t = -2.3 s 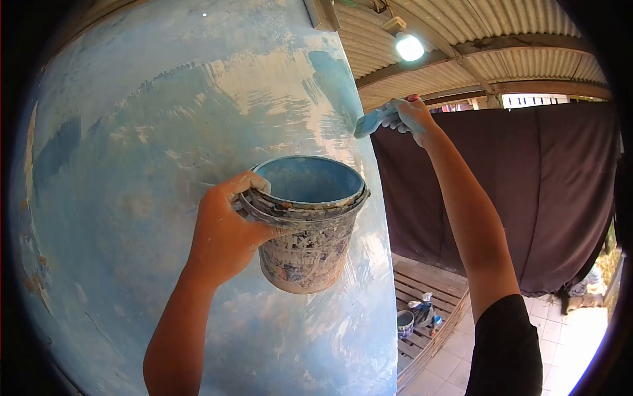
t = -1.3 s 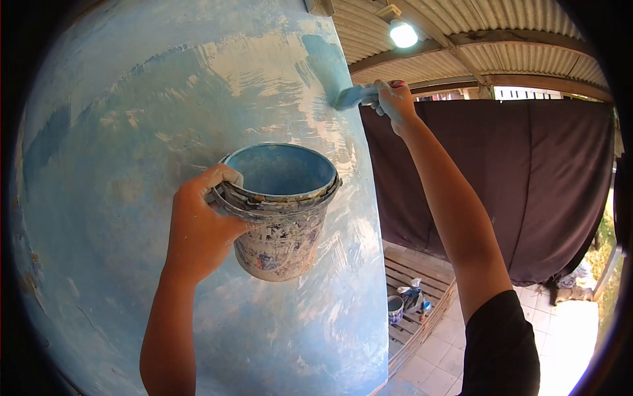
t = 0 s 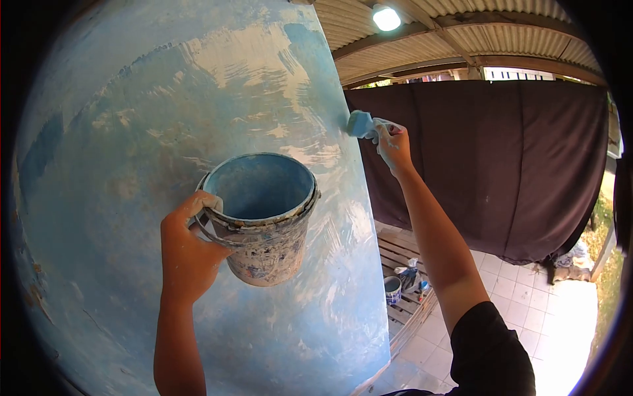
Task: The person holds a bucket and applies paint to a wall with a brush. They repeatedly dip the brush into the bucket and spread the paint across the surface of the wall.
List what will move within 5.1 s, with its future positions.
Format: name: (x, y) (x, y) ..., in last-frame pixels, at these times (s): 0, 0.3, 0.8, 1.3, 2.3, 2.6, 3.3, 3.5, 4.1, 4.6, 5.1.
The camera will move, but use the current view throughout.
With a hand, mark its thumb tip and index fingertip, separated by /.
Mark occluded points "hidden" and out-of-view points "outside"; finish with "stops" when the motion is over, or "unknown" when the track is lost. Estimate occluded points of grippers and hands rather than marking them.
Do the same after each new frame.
paint-splattered bucket: (262, 218) (264, 244) (267, 251) (269, 250) (252, 261) (252, 275) (251, 299) (253, 298) (244, 303) (248, 305) (242, 307)
blue paintbrush with red-tipped handle: (370, 127) (368, 160) (368, 173) (348, 164) (276, 153) (353, 179) (345, 199) (308, 189) (349, 187) (302, 212) (265, 236)
left hand: (238, 236)/(224, 210) (244, 264)/(224, 245) (255, 276)/(235, 254) (258, 274)/(237, 259) (248, 294)/(222, 271) (250, 308)/(224, 286) (255, 329)/(229, 322) (259, 328)/(235, 321) (249, 331)/(227, 325) (252, 333)/(231, 326) (246, 332)/(225, 325)
right hand: (376, 126)/(370, 129) (381, 146)/(373, 154) (379, 159)/(370, 163) (355, 159)/(349, 161) (280, 151)/(275, 153) (354, 171)/(351, 174) (348, 194)/(344, 196) (306, 189)/(308, 189) (352, 187)/(350, 185) (310, 222)/(303, 215) (276, 249)/(266, 241)

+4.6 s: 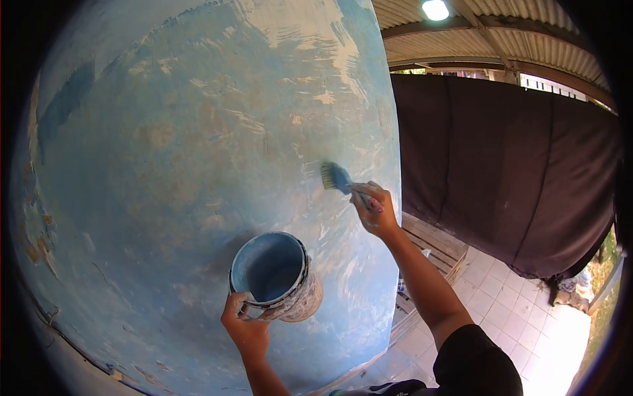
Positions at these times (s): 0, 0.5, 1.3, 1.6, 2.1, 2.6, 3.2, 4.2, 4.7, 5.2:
paint-splattered bucket: (276, 276) (269, 277) (276, 276) (273, 277) (275, 276) (279, 277) (276, 277) (284, 276) (326, 279) (331, 270)
blue paintbrush with red-tipped handle: (348, 185) (309, 203) (343, 199) (339, 169) (330, 178) (328, 168) (311, 141) (366, 212) (361, 264) (359, 262)
left hand: (275, 307)/(254, 297) (269, 305)/(248, 295) (275, 305)/(255, 296) (272, 306)/(253, 294) (275, 306)/(256, 296) (278, 307)/(260, 296) (277, 304)/(256, 295) (284, 307)/(265, 293) (321, 309)/(308, 306) (334, 303)/(327, 303)
right hand: (355, 196)/(349, 188) (319, 219)/(310, 208) (350, 207)/(343, 202) (345, 169)/(337, 169) (333, 180)/(327, 180) (336, 174)/(327, 173) (319, 143)/(312, 149) (370, 211)/(363, 212) (366, 260)/(367, 257) (350, 268)/(352, 259)

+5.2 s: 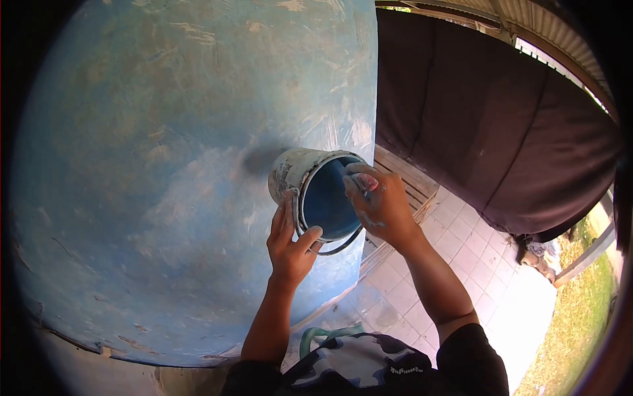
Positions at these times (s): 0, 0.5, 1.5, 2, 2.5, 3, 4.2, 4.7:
paint-splattered bucket: (318, 192) (322, 189) (314, 184) (274, 130) (209, 33) (167, 25) (139, 26) (144, 14)
blue paintbrush with red-tipped handle: (356, 180) (346, 173) (353, 176) (335, 37) hidden hidden hidden hidden
left hand: (322, 233)/(316, 232) (326, 230)/(320, 233) (302, 230)/(286, 209) (239, 163)/(214, 124) (183, 12)/outside (152, 0)/outside (121, 8)/outside unknown
right hand: (346, 188)/(348, 176) (332, 176)/(348, 175) (363, 190)/(362, 177) (351, 60)/(339, 44) unknown

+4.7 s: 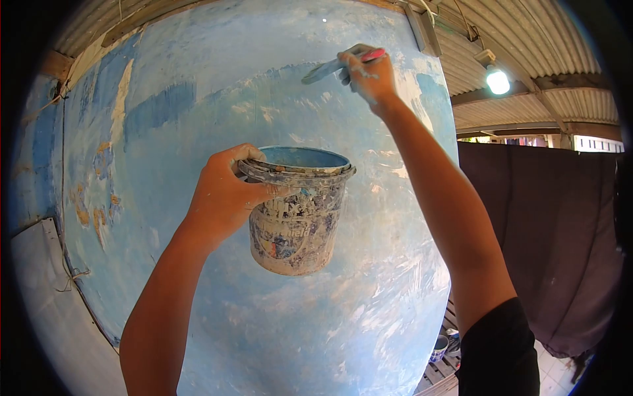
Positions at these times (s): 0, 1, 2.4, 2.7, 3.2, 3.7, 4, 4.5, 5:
paint-splattered bucket: (296, 209) (297, 205) (292, 194) (292, 192) (295, 185) (287, 179) (287, 187) (284, 190) (338, 250)
blue paintbrush with red-tipped handle: (336, 65) (376, 84) (311, 93) (333, 55) (327, 42) (323, 76) (282, 110) (290, 85) (394, 181)
left hand: (283, 191)/(268, 173) (282, 193)/(262, 170) (266, 198)/(253, 169) (264, 195)/(252, 166) (268, 191)/(258, 166) (265, 209)/(258, 169) (267, 213)/(258, 176) (275, 239)/(261, 203) (360, 295)/(330, 292)
right hand: (338, 59)/(339, 66) (369, 71)/(380, 80) (316, 98)/(318, 94) (332, 45)/(337, 51) (323, 43)/(336, 44) (327, 77)/(328, 75) (279, 109)/(287, 112) (295, 91)/(287, 84) (414, 177)/(407, 169)

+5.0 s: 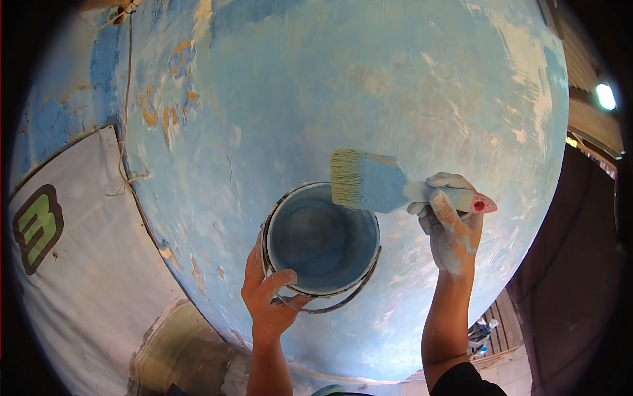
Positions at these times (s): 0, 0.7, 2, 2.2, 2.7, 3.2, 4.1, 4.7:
paint-splattered bucket: (320, 241) (305, 267) (294, 280) (294, 280) (288, 282) (285, 283) (360, 260) (472, 210)
blue paintbrush with red-tipped handle: (405, 188) (328, 263) (314, 277) (312, 280) (314, 281) (315, 279) (404, 252) (544, 157)
left hand: (321, 292)/(293, 280) (307, 302)/(297, 302) (299, 315)/(293, 315) (299, 317)/(293, 315) (296, 316)/(290, 316) (294, 317)/(288, 318) (355, 303)/(339, 285) (444, 204)/(453, 174)
right hand: (431, 193)/(432, 176) (327, 269)/(326, 261) (316, 281)/(315, 274) (314, 284)/(313, 277) (318, 284)/(317, 278) (317, 282)/(315, 277) (419, 265)/(412, 253) (554, 169)/(545, 151)

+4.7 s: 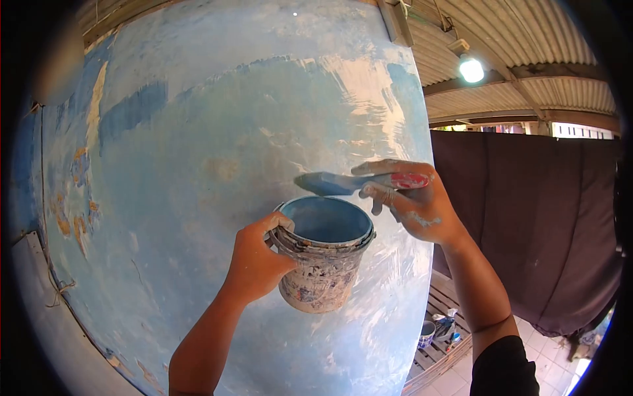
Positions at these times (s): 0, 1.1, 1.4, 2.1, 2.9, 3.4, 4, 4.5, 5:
paint-splattered bucket: (321, 252) (335, 192) (342, 202) (334, 213) (330, 214) (327, 217) (327, 218) (310, 232) (307, 233)
blue paintbrush with red-tipped handle: (356, 183) (392, 85) (390, 76) (420, 129) (406, 161) (400, 139) (370, 150) (383, 152) (351, 151)
left hand: (294, 258)/(292, 231) (325, 184)/(312, 164) (327, 194)/(318, 172) (317, 210)/(308, 185) (309, 214)/(300, 191) (306, 223)/(301, 202) (309, 230)/(303, 212) (294, 247)/(287, 229) (288, 253)/(283, 233)
right hand: (368, 189)/(358, 177) (404, 80)/(396, 85) (403, 72)/(393, 75) (431, 121)/(424, 126) (414, 156)/(408, 162) (402, 138)/(400, 139) (370, 158)/(369, 156) (386, 160)/(384, 158) (357, 156)/(352, 156)

